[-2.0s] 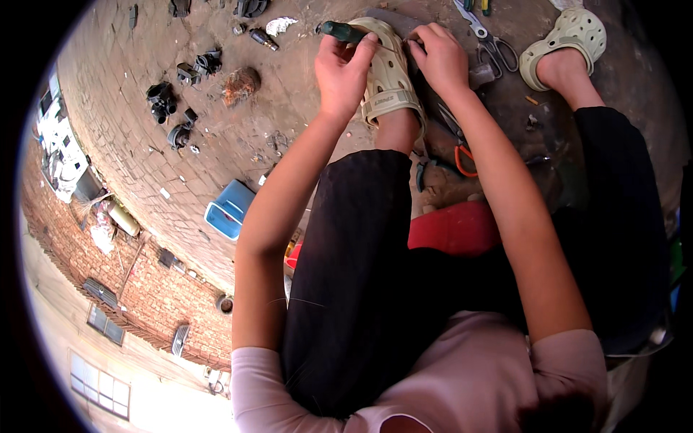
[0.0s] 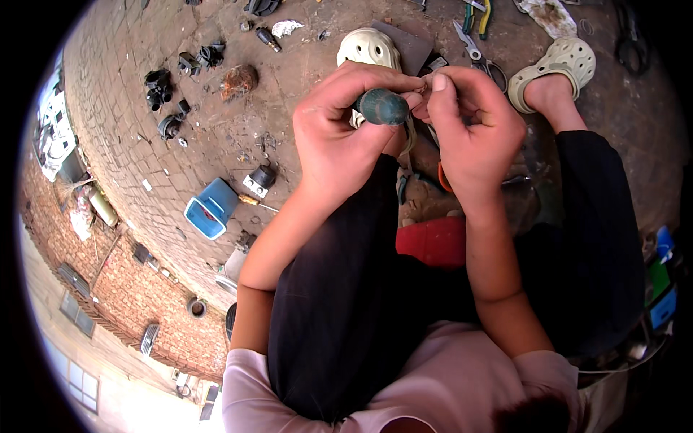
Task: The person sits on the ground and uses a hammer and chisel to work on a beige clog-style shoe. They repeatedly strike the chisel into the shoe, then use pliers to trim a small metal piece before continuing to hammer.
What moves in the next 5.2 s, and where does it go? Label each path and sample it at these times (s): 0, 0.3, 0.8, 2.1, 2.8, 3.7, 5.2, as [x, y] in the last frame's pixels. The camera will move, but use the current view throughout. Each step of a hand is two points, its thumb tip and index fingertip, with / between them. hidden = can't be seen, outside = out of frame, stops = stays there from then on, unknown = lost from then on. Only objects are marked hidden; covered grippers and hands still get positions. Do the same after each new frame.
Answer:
green-handled screwdriver used as a chisel: [382, 107] [365, 96] [357, 90] [361, 83] [371, 98] [348, 84] [340, 77]
small metal piece: [426, 84] [412, 80] [412, 81] [409, 83] [407, 89] [406, 82] hidden
left hand: [406, 101]/[408, 84] [402, 89]/[397, 75] [402, 88]/[404, 74] [394, 84]/[392, 72] [391, 97]/[388, 79] [395, 84]/[396, 74] [369, 66]/[375, 63]
right hand: [426, 81]/[432, 76] [421, 79]/[421, 68] [418, 87]/[421, 72] [416, 97]/[416, 81] [414, 95]/[416, 82] [422, 88]/[408, 79] [404, 60]/[407, 56]

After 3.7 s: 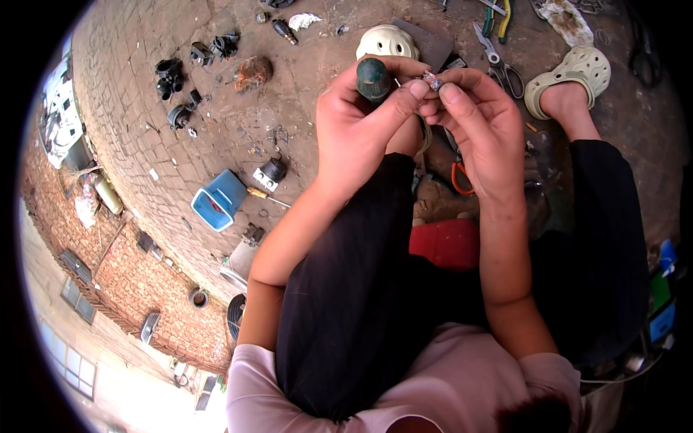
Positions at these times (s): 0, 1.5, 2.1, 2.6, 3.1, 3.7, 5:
green-handled screwdriver used as a chisel: [374, 80] [363, 73] [387, 37] [399, 37] [397, 32] [397, 35] hidden
steel hammer with dark handle: hidden [497, 100] [489, 110] [485, 115] [486, 112] [495, 126] [583, 109]
left hand: [422, 83]/[423, 74] [394, 63]/[398, 61] [409, 47]/[396, 31] [420, 47]/[397, 34] [418, 41]/[399, 31] [416, 43]/[396, 32] [406, 64]/[410, 46]
right hand: [448, 89]/[434, 79] [423, 59]/[425, 55] [457, 82]/[464, 79] [465, 123]/[484, 124] [461, 120]/[464, 133] [471, 112]/[463, 134] [416, 85]/[416, 79]

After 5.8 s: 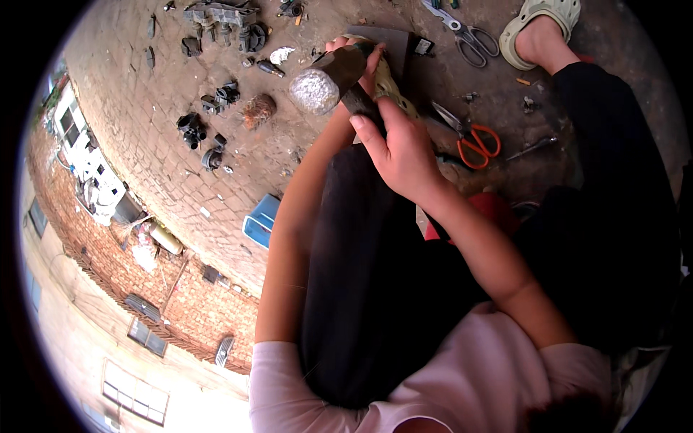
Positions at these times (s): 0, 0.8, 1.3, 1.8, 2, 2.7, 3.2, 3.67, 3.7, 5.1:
right hand: [356, 117]/[367, 111] [350, 119]/[353, 101] [356, 113]/[360, 101] [353, 116]/[355, 109] [352, 114]/[355, 106] [344, 123]/[365, 123] [352, 119]/[357, 102] [356, 108]/[365, 101] stops

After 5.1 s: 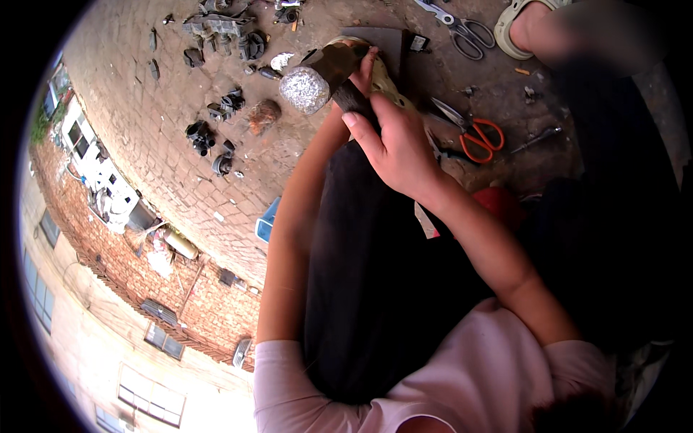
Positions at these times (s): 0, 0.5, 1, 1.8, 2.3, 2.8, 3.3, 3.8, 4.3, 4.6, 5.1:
steel hammer with dark handle: [341, 90] [336, 91] [343, 85] [320, 88] [334, 82] [349, 79] [349, 79] [345, 85] [348, 110] [361, 96] [358, 92]
left hand: [382, 53]/[365, 48] [375, 50]/[362, 47] [370, 49]/[356, 46] [373, 49]/[359, 48] [373, 59]/[364, 50] [374, 65]/[363, 60] [374, 67]/[362, 64] [376, 63]/[365, 58] [380, 58]/[370, 50] [375, 62]/[371, 51] [374, 59]/[366, 54]
right hand: [347, 117]/[358, 98] [344, 114]/[360, 115] [349, 111]/[363, 111] [333, 114]/[339, 80] [344, 105]/[351, 102] [352, 102]/[367, 115] [352, 102]/[363, 114] [348, 109]/[363, 118] [357, 130]/[368, 123] [364, 119]/[378, 121] [360, 118]/[371, 119]

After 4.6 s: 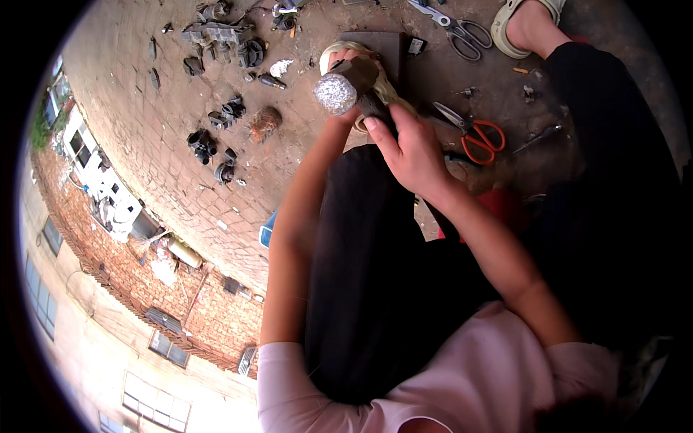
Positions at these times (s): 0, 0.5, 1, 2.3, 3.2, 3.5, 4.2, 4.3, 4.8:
green-handled screwdriver used as a chisel: [363, 61] [362, 63] [361, 64] hidden [346, 70] [339, 67] [294, 105] [291, 107] [297, 111]
steel hammer with dark handle: [363, 97] [359, 94] [354, 98] [358, 99] [452, 75] [394, 160] stops
left hand: [375, 65]/[371, 54] [375, 62]/[366, 58] [374, 65]/[367, 58] [376, 66]/[366, 58] [364, 60]/[356, 57] [357, 57]/[353, 56] [320, 94]/[319, 81] [320, 97]/[318, 82] [329, 101]/[324, 84]
right hand: [366, 121]/[380, 123] [362, 120]/[373, 121] [359, 123]/[372, 125] [360, 125]/[373, 123] [446, 71]/[461, 57] [391, 59]/[388, 44] [343, 85]/[339, 70] [341, 89]/[337, 71] [345, 92]/[343, 69]

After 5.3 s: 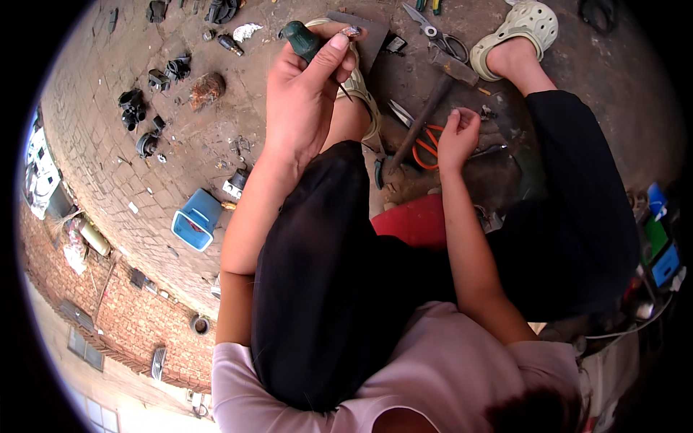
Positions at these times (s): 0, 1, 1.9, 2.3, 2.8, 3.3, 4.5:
green-handled screwdriver used as a chisel: [312, 52] [243, 401] [275, 395] [267, 379] [268, 374] [266, 372] [262, 355]
small metal piece: [352, 31] [248, 403] [270, 394] [261, 374] [260, 370] [256, 367] [253, 347]
orange-handled scissors: [418, 132] [448, 370] [317, 344] [307, 320] [307, 320] [302, 309] [298, 291]
left hand: [341, 39]/[352, 32] [245, 406]/[247, 399] [267, 396]/[266, 391] [258, 376]/[260, 373] [260, 372]/[260, 368] [257, 369]/[259, 367] [255, 349]/[256, 348]
right hand: [449, 110]/[455, 107] [395, 355]/[442, 357] [330, 367]/[325, 371] [327, 348]/[319, 342] [327, 354]/[318, 343] [322, 339]/[317, 335] [321, 318]/[316, 318]

